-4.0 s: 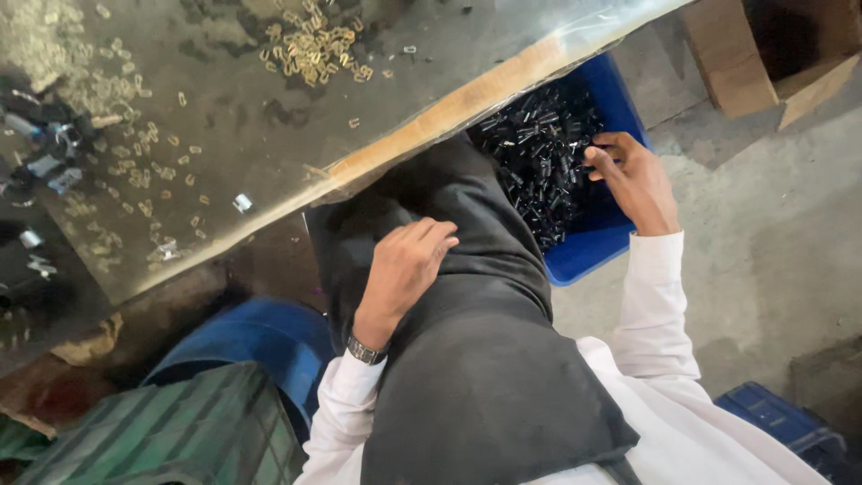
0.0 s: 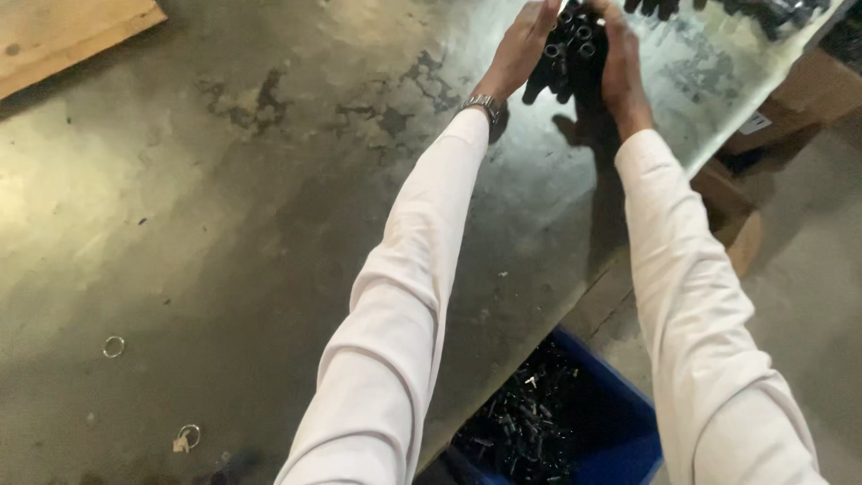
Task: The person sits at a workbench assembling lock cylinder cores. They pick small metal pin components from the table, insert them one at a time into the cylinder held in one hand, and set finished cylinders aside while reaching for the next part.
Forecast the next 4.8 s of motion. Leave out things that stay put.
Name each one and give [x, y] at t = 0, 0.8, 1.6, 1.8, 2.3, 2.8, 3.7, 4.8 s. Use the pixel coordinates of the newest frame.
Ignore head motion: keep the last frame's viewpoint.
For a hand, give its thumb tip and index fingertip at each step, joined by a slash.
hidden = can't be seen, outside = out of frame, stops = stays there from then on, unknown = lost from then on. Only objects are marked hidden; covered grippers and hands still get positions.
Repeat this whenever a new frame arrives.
bunch of black tubular housings: [568, 51] [434, 261] outside outside [296, 448] [284, 471] stops
black tubular housing: hidden hidden hidden hidden outside outside [185, 479] [185, 479]
left hand: outside [415, 209]/[453, 179] outside/[279, 405] [195, 469]/[221, 422] outside outside outside outside
right hand: outside [457, 238]/[445, 192] outside/[245, 446] outside/[255, 444] [339, 463]/[316, 388] [349, 464]/[322, 400] [349, 455]/[316, 412] [349, 464]/[315, 425]

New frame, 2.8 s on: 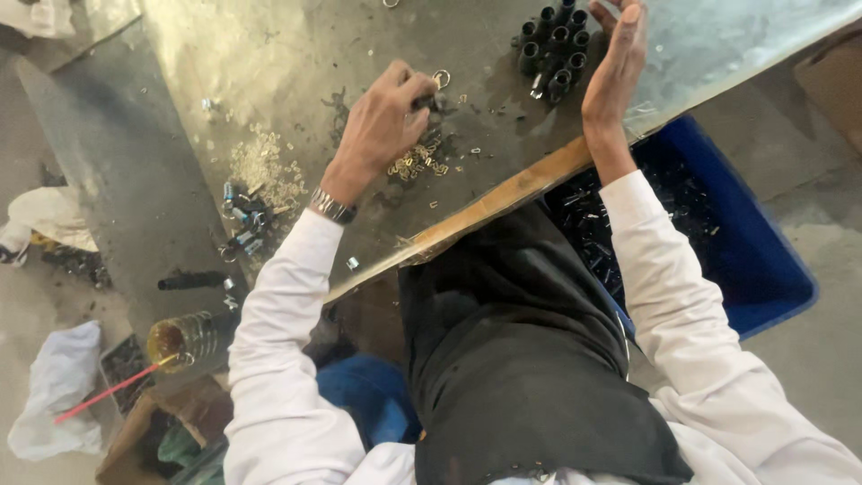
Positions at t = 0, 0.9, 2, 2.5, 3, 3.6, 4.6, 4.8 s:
black tubular housing: [424, 102] [468, 66] stops
black tubular housing: hidden [538, 87] [518, 93] [438, 210] [321, 268] [215, 322] stops
left hand: [425, 114]/[427, 92] [543, 99]/[527, 85] [524, 98]/[514, 82] [459, 197]/[451, 183] [251, 267]/[224, 237] [292, 246]/[284, 203] [423, 237]/[407, 215] [431, 239]/[422, 232]
right hand: [637, 20]/outside [637, 16]/[600, 4] [641, 16]/[602, 7] [649, 14]/outside [656, 88]/[632, 62] [512, 270]/[498, 255] [482, 244]/[463, 232] [493, 241]/[475, 230]

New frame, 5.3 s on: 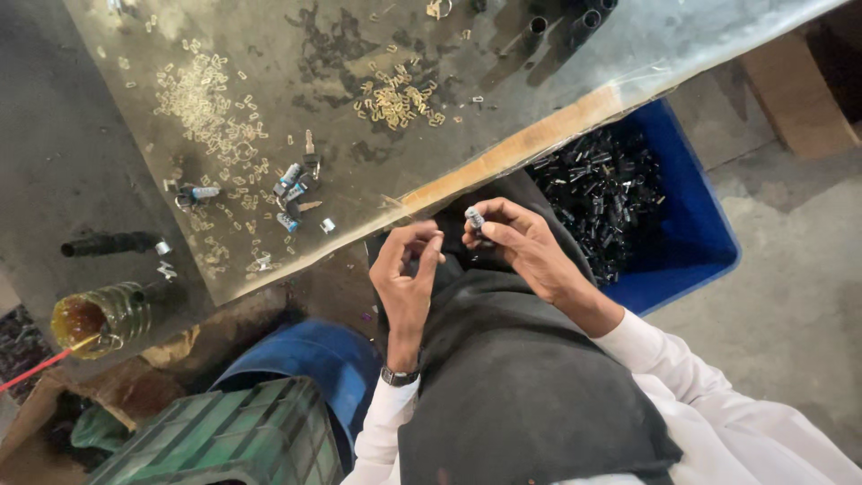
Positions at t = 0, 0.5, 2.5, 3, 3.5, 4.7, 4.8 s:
silver lock core with key: [475, 220] [486, 221] [431, 251] [418, 251] [385, 249] [465, 255] [467, 257]
black tubular housing: hidden hidden hidden hidden [496, 2] [491, 250] [493, 250]
left hand: [438, 237]/[433, 228] [454, 242]/[448, 226] [436, 254]/[434, 251] [426, 255]/[424, 251] [387, 253]/[395, 231] [452, 266]/[452, 260] [451, 268]/[446, 259]

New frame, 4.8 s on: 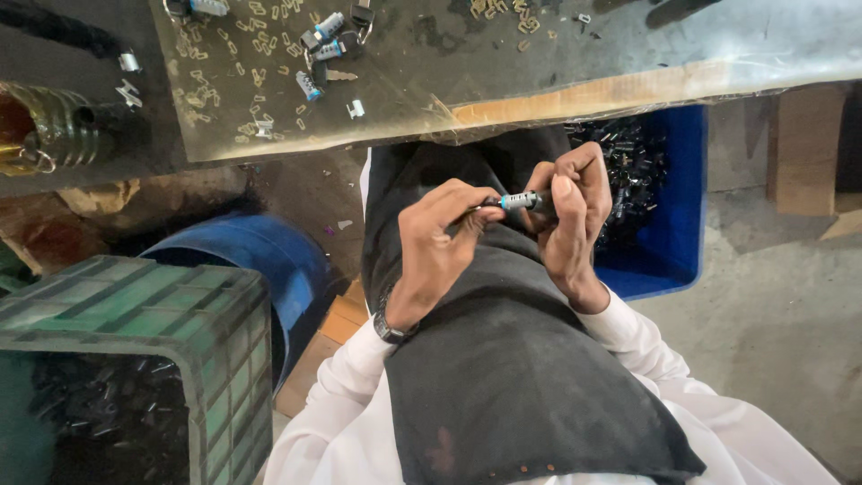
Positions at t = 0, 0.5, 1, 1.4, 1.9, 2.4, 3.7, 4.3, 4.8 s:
black tubular housing: [545, 202] [568, 211] hidden hidden hidden hidden hidden hidden hidden
silver lock core with key: [329, 50] [329, 50] [335, 47] [487, 128] [541, 209] [554, 169] [524, 195] [526, 212] [483, 185]
left hand: [492, 208]/[492, 195] [546, 241]/[562, 208] [365, 63]/[354, 38] [497, 153]/[494, 118] [492, 125]/[487, 96] [527, 132]/[522, 109] [532, 194]/[538, 181] [552, 227]/[547, 206] [504, 196]/[509, 175]
right hand: [563, 172]/[562, 179] [576, 187]/[580, 207] [627, 183]/[634, 169] [524, 190]/[568, 132] [552, 214]/[536, 215] [577, 185]/[547, 175] [533, 216]/[532, 200] [594, 177]/[603, 153] unknown

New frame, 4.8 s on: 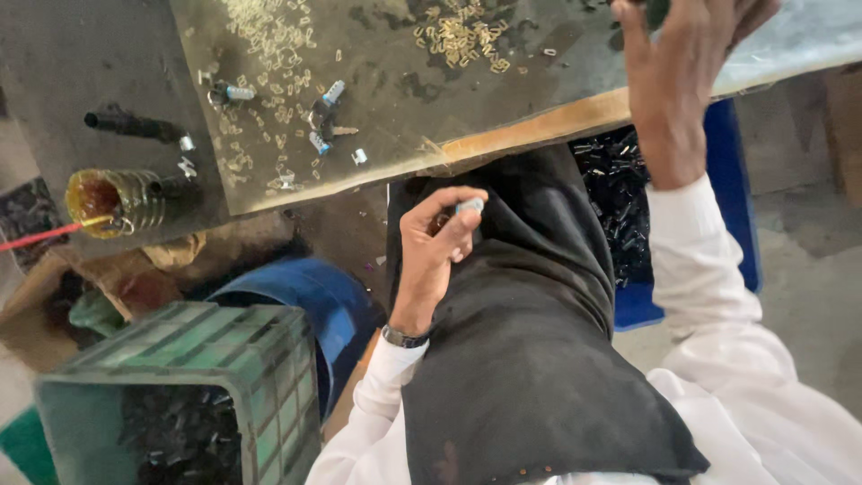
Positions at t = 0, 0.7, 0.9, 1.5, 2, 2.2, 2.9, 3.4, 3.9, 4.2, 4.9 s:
silver lock core with key: [469, 207] [495, 217] [506, 219] hidden hidden hidden hidden hidden hidden hidden hidden
black tubular housing: hidden [560, 209] [543, 212] [558, 219] hidden hidden hidden hidden hidden hidden hidden
silver lock core with key: [333, 93] [333, 93] [333, 93] [333, 93] [333, 93] [333, 93] [350, 83] [555, 184] [567, 194] [549, 179] [532, 183]
left hand: [476, 214]/[482, 195] [487, 229]/[496, 230] [495, 229]/[497, 224] [542, 243]/[548, 218] [341, 146]/[346, 121] [348, 122]/[346, 116] [329, 95]/[320, 104] [527, 185]/[522, 161] [539, 135]/[504, 67] [532, 150]/[519, 98] [502, 187]/[498, 173]

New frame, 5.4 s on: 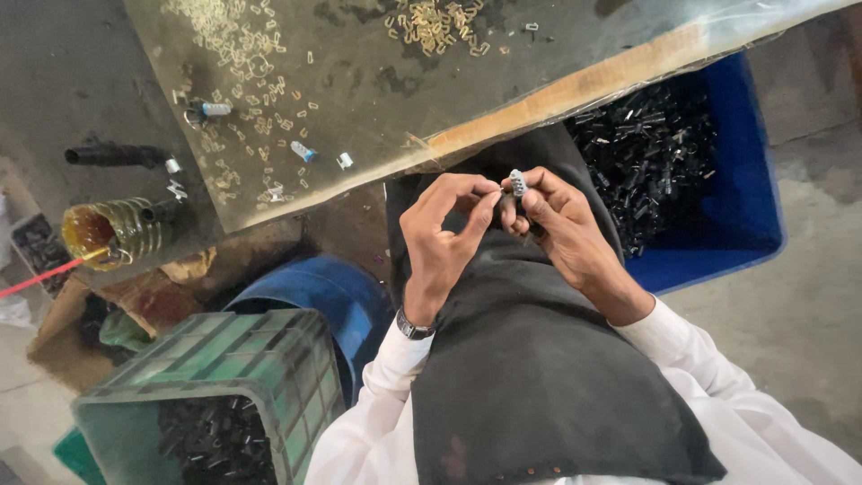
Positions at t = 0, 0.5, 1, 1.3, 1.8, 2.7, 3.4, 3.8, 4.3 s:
silver lock core with key: [517, 183] [507, 186] [512, 215] [478, 202] [482, 199] [486, 186] [495, 201] [509, 202] [520, 210]
black tubular housing: hidden hidden hidden hidden outside [574, 178] [559, 195] [550, 195] [539, 204]
left hand: [493, 195]/[486, 184] [493, 191]/[489, 182] [504, 212]/[501, 189] [483, 203]/[479, 193] [484, 204]/[482, 199] [479, 200]/[490, 197] [495, 217]/[504, 211] [497, 215]/[502, 212] [500, 221]/[492, 217]
right hand: [526, 193]/[509, 191] [521, 191]/[506, 199] [527, 213]/[517, 208] outside outside [611, 154]/[586, 153] [587, 167]/[574, 168] [573, 167]/[565, 167] [548, 172]/[553, 179]

